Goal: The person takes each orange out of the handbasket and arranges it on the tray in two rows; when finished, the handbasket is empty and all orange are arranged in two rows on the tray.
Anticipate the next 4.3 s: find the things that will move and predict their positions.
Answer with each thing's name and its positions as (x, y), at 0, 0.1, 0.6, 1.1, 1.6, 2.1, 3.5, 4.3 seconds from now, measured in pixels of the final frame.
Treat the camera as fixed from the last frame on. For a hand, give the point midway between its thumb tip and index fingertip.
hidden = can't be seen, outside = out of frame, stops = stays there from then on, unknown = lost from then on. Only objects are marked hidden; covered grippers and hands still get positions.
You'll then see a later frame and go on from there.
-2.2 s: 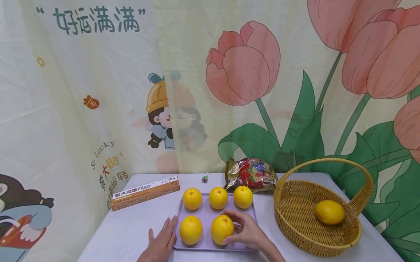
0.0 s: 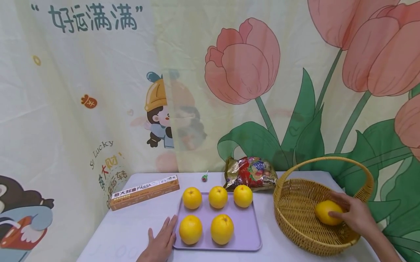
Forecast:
orange: (329, 213) (330, 213) (322, 213) (318, 218) (312, 211) (278, 217) (253, 234) (254, 235)
right hand: (327, 204) (328, 206) (321, 207) (316, 213) (312, 204) (276, 211) (250, 230) (249, 232)

